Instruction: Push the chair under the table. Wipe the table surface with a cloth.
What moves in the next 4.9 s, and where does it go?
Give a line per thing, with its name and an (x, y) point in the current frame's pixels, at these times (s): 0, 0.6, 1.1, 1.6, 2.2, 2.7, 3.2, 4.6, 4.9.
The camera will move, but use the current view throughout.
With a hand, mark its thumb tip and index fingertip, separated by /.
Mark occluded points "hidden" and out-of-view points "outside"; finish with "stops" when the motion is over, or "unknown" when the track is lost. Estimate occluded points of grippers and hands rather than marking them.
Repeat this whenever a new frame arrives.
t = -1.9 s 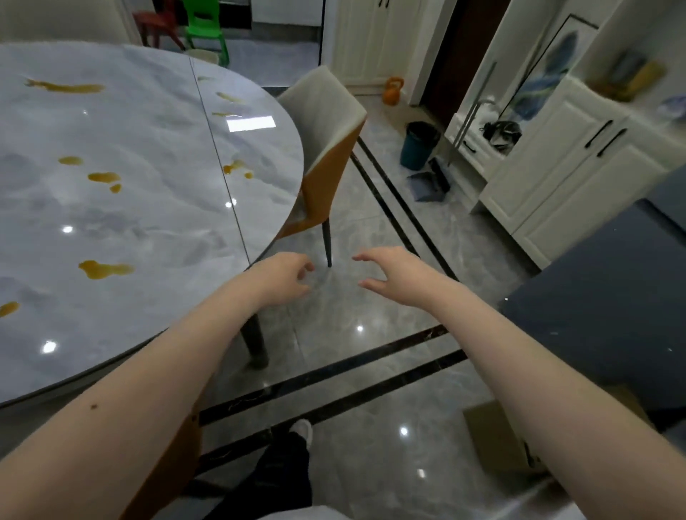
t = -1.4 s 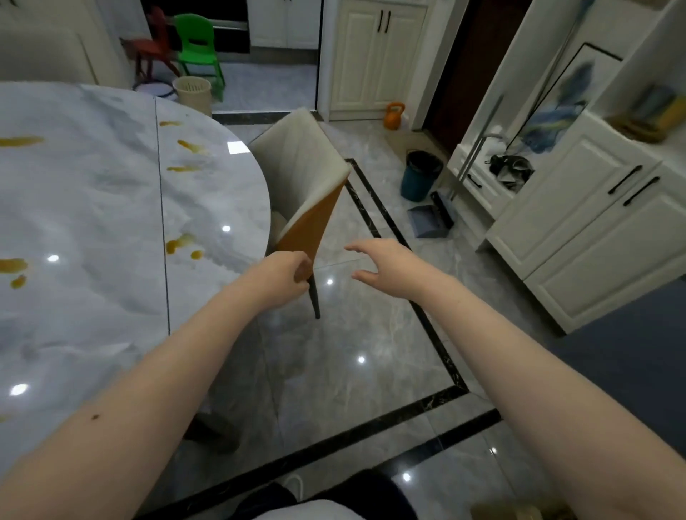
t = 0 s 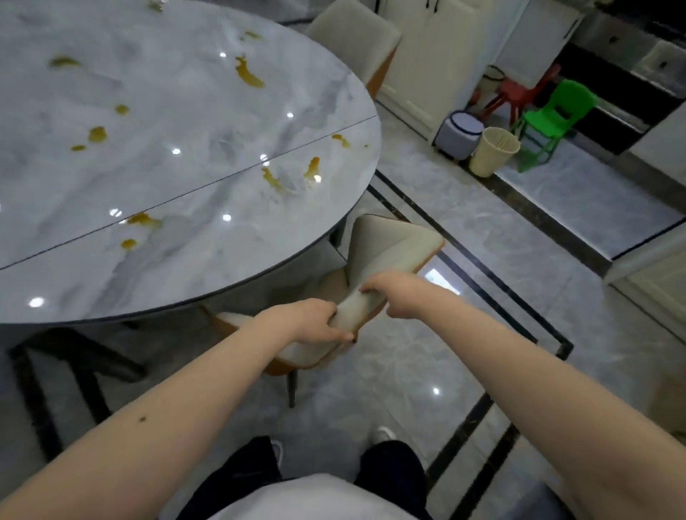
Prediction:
beige and orange dining chair: (354, 295) (356, 309) (365, 317) (367, 319) (374, 323) (377, 326) (385, 325) (421, 312) hidden
left hand: (356, 336)/(335, 314) (346, 341)/(335, 318) (345, 352)/(343, 330) (344, 354)/(344, 331) (348, 362)/(344, 334) (349, 364)/(344, 335) (356, 365)/(347, 333) (582, 352)/(575, 325) outside
right hand: (390, 304)/(363, 286) (399, 288)/(383, 284) (401, 297)/(389, 295) (398, 300)/(390, 296) (403, 303)/(392, 300) (403, 306)/(393, 302) (414, 308)/(392, 296) (655, 392)/(658, 355) outside

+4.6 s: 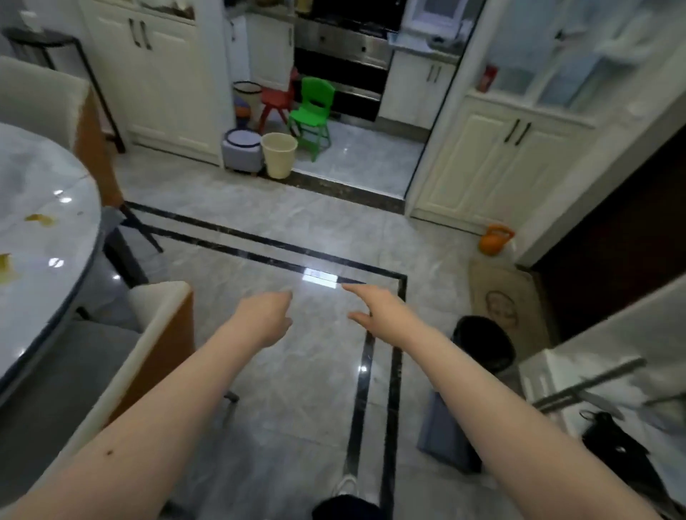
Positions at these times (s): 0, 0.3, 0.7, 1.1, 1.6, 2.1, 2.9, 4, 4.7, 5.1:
left hand: (292, 313)/(287, 292) (455, 314)/(459, 292) (660, 387)/(673, 372) outside outside unknown
right hand: (347, 311)/(344, 280) (502, 336)/(508, 308) outside outside unknown

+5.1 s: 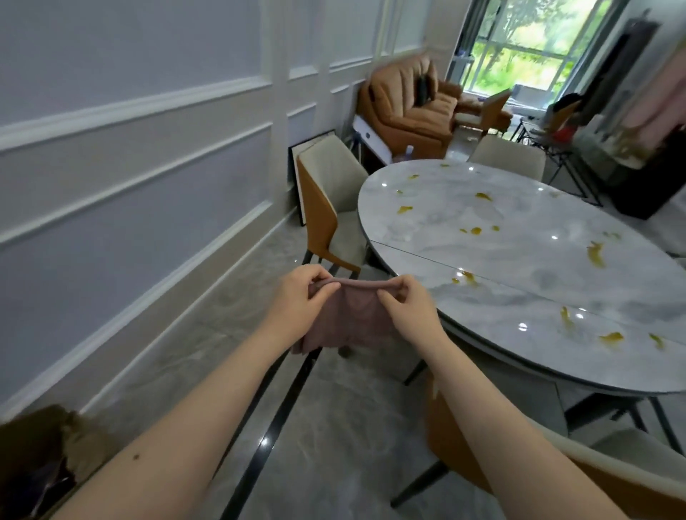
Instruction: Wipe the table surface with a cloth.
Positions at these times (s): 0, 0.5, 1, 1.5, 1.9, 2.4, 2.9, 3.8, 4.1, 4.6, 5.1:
mauve cleaning cloth: (350, 313) (376, 242) (398, 213) (400, 226) (404, 223) (412, 206) (404, 208) (401, 209) (410, 200) (409, 205) (406, 211)
left hand: (336, 283)/(332, 289) (367, 218)/(363, 222) (389, 191)/(385, 190) (386, 200)/(387, 193) (384, 193)/(385, 186) (386, 192)/(383, 186) (385, 190)/(383, 184) (385, 189)/(382, 184) (383, 190)/(383, 184) stops
right hand: (380, 289)/(383, 288) (401, 227)/(404, 226) (418, 201)/(421, 200) (407, 212)/(417, 217) (398, 209)/(414, 217) (405, 195)/(420, 195) (395, 202)/(404, 200) (392, 207)/(393, 201) (400, 194)/(410, 189) (398, 199)/(407, 194) (398, 206)/(399, 203)

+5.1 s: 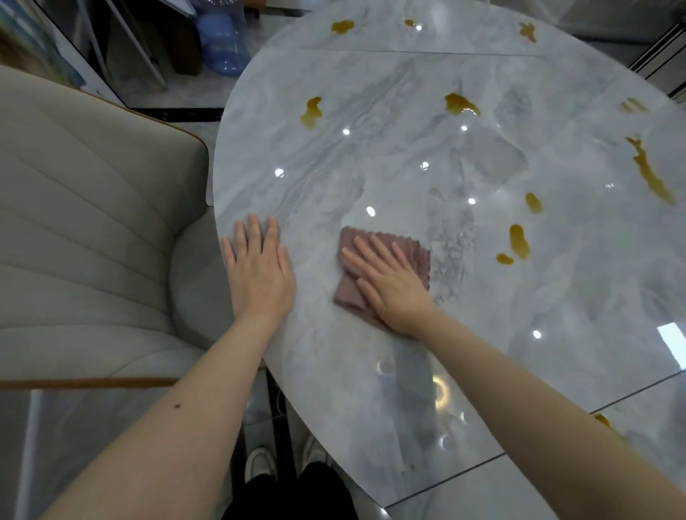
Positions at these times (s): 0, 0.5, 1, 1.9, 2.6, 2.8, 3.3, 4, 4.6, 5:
mauve cleaning cloth: (383, 277) (377, 293) (471, 333) (534, 233) (514, 236) (518, 260) (523, 217) (526, 254) (512, 197) (500, 256)
left hand: (278, 244)/(266, 216) (283, 245)/(268, 218) (404, 266)/(393, 234) (461, 212)/(452, 188) (457, 210)/(452, 188) (454, 210)/(450, 188) (455, 208)/(449, 188) (452, 208)/(446, 190) stops
right hand: (359, 278)/(347, 249) (351, 296)/(344, 262) (451, 314)/(470, 284) (515, 206)/(552, 206) (493, 230)/(489, 206) (495, 259)/(492, 228) (500, 209)/(511, 185) (555, 224)/(543, 222) (498, 193)/(507, 175) (495, 267)/(489, 239)

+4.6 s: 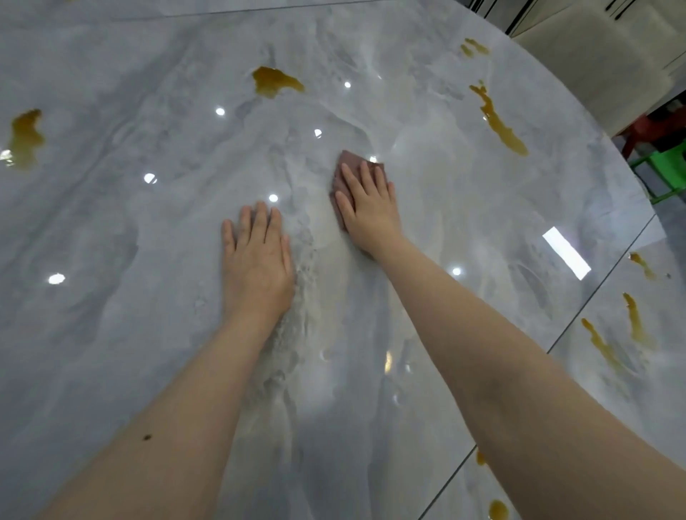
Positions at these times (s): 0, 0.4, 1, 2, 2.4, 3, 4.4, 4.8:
mauve cleaning cloth: (359, 193) (353, 281) (349, 258) outside (503, 420) (534, 507) outside outside
left hand: (280, 236)/(268, 212) (279, 237)/(268, 214) (286, 245)/(271, 212) (417, 492)/(413, 442) (410, 489)/(415, 437) (413, 495)/(421, 440) (404, 489)/(419, 439) (422, 504)/(419, 439)
right hand: (340, 194)/(348, 167) (348, 298)/(338, 261) (338, 265)/(334, 235) outside/(448, 494) (495, 436)/(494, 396) outside/(526, 479) outside outside

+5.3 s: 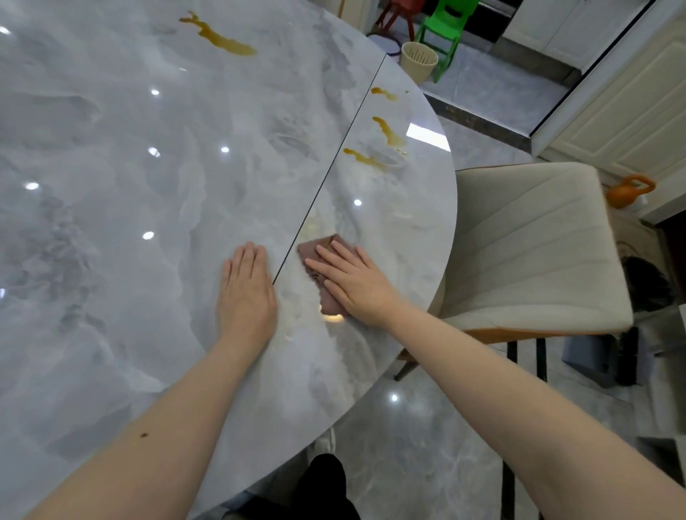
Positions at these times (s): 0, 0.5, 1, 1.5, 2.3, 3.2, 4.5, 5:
mauve cleaning cloth: (328, 272) (305, 273) (295, 231) (379, 280) (580, 205) (596, 97) (419, 59) (390, 84)
left hand: (263, 276)/(257, 252) (263, 274)/(255, 254) (261, 274)/(255, 254) (295, 299)/(288, 285) (539, 200)/(519, 175) (574, 100)/(556, 86) (413, 105)/(397, 101) (420, 117)/(401, 124)
right hand: (328, 278)/(311, 257) (305, 284)/(285, 266) (287, 239)/(274, 218) (376, 298)/(377, 275) (597, 190)/(581, 172) (610, 79)/(593, 72) (416, 44)/(401, 42) (397, 87)/(375, 82)

